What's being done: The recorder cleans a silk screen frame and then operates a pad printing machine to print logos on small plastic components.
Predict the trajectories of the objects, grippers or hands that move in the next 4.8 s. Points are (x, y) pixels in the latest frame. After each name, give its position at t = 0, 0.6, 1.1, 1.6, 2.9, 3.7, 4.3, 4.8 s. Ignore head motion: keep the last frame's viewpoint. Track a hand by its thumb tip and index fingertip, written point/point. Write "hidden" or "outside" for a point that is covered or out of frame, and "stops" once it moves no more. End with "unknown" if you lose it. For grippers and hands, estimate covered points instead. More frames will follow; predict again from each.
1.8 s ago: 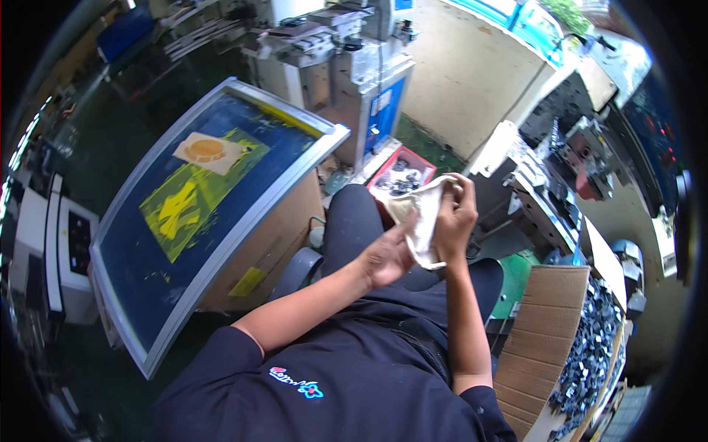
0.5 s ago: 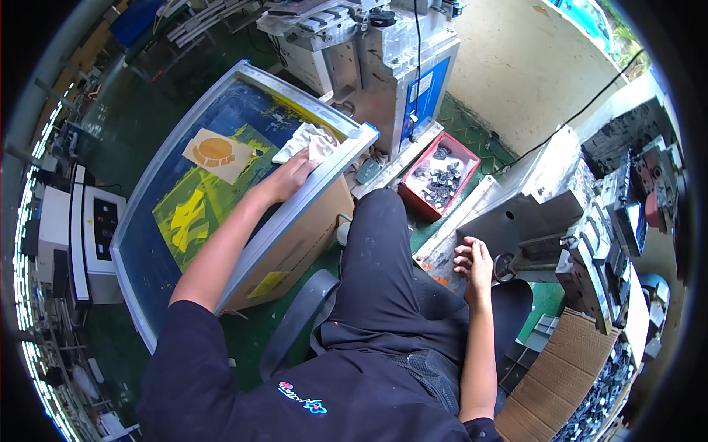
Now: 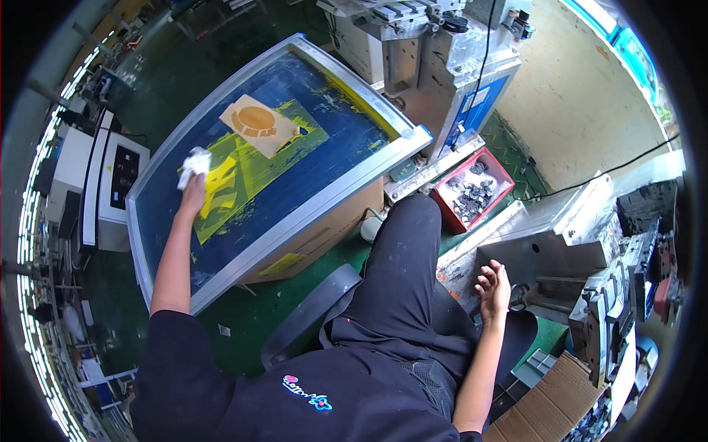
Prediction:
white cleaning cloth: (195, 166) (226, 137) (283, 123) (261, 135) (281, 68) (146, 217) (149, 201) (172, 162)
left hand: (201, 174)/(204, 174) (236, 138)/(239, 133) (285, 147)/(287, 139) (264, 129)/(257, 120) (291, 62)/(281, 53) (154, 214)/(147, 212) (153, 193)/(145, 194) (182, 158)/(171, 151)

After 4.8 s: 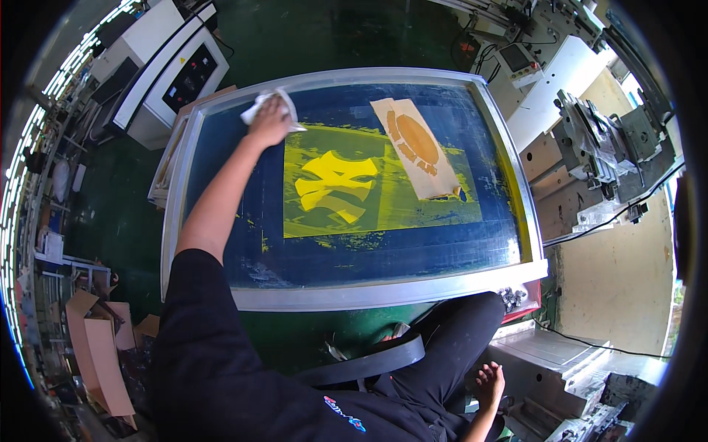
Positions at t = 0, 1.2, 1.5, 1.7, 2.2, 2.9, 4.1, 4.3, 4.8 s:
white cleaning cloth: (273, 109) (257, 114) (221, 122) (195, 120) (344, 93) (479, 153) (296, 249) (223, 235) (215, 180)
blue silk screen with aluminium frame: (363, 181) (363, 181) (363, 181) (363, 181) (363, 181) (363, 181) (383, 172) (379, 168) (387, 176)
left hand: (288, 113)/(279, 97) (272, 123)/(265, 105) (231, 122)/(222, 115) (212, 117)/(199, 112) (363, 110)/(352, 87) (492, 179)/(496, 148) (285, 272)/(307, 262) (220, 256)/(230, 244) (230, 182)/(215, 165)

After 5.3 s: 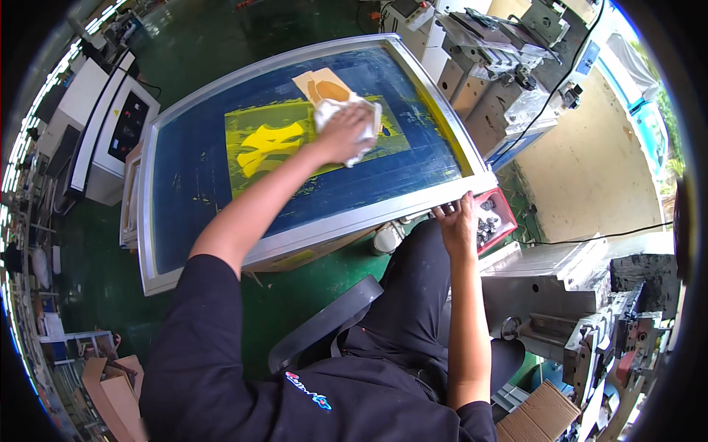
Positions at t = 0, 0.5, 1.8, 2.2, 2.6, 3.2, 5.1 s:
white cleaning cloth: (347, 126) (416, 157) (381, 157) (480, 203) (503, 262) (492, 279) (320, 167)
left hand: (376, 140)/(370, 110) (426, 173)/(435, 166) (393, 163)/(390, 164) (470, 174)/(490, 184) (508, 244)/(507, 247) (486, 264)/(494, 272) (318, 168)/(322, 149)
right hand: (471, 191)/(464, 183) (467, 189)/(454, 182) (501, 279)/(493, 272) (500, 274)/(490, 267) (518, 295)/(509, 288) (507, 294)/(505, 287) (506, 293)/(499, 286)

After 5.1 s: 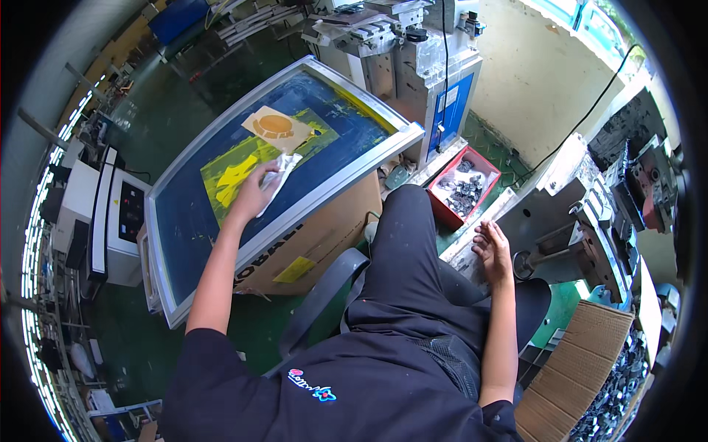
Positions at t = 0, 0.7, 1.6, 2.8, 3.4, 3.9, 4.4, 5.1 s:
white cleaning cloth: (278, 179) (315, 174) (283, 154) (178, 252) (232, 170) (220, 186) (268, 152) (172, 236)
left hand: (276, 179)/(275, 165) (302, 192)/(320, 180) (279, 156)/(289, 150) (173, 237)/(171, 236) (248, 172)/(246, 164) (234, 188)/(235, 175) (281, 152)/(284, 142) (181, 220)/(176, 214)
right hand: (490, 225)/(482, 222) (511, 224)/(497, 226) (509, 224)/(497, 225) (506, 222)/(495, 222) (504, 222)/(494, 222) (515, 227)/(505, 227) (505, 222)/(494, 222) (521, 235)/(512, 233)

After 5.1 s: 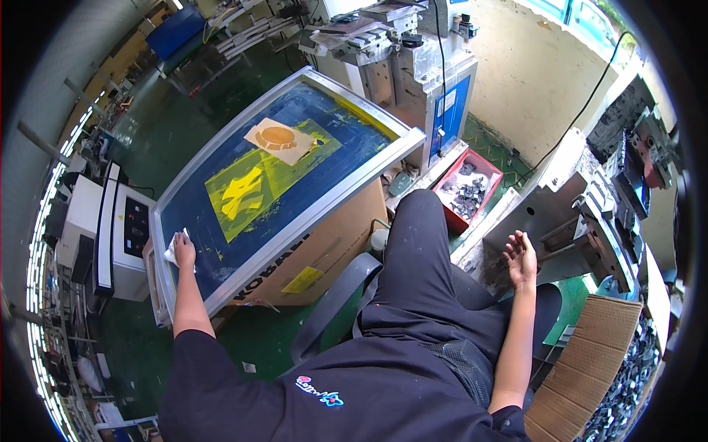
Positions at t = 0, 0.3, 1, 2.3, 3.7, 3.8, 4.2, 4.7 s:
white cleaning cloth: (178, 250) (237, 193) (243, 190) (323, 148) (389, 4) (393, 4) (464, 35) (428, 21)
left hand: (186, 234)/(181, 228) (237, 178)/(242, 173) (246, 193)/(241, 185) (305, 126)/(323, 134) outside outside (448, 20)/(460, 28) (436, 26)/(428, 22)
right hand: (526, 233)/(517, 232) (520, 231)/(511, 230) (512, 227)/(503, 227) (509, 225)/(499, 226) (516, 242)/(508, 242) (518, 243)/(510, 243) (514, 245)/(507, 245) (509, 247)/(501, 247)

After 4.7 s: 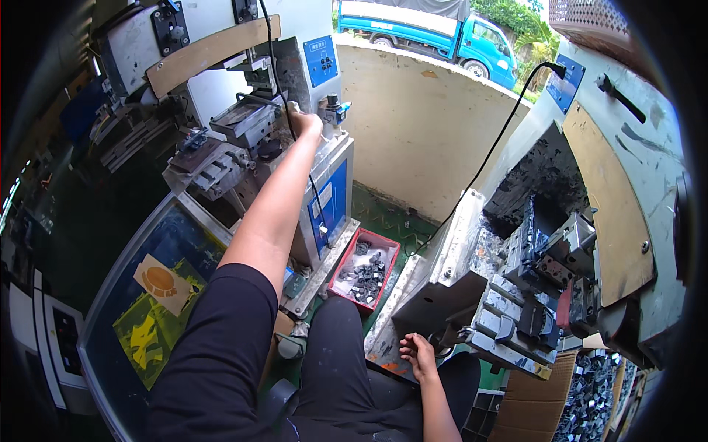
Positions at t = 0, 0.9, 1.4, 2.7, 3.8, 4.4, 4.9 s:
left hand: (302, 112)/(294, 108) (302, 127)/(297, 121) (303, 135)/(296, 114) (490, 257)/(499, 252) (495, 267)/(501, 265) (492, 272)/(498, 268) (446, 272)/(459, 270)
right hand: (416, 335)/(407, 337) (407, 327)/(397, 333) (404, 325)/(395, 331) (562, 299)/(557, 289) (563, 306)/(553, 303) (563, 311)/(554, 308) (560, 312)/(554, 308)

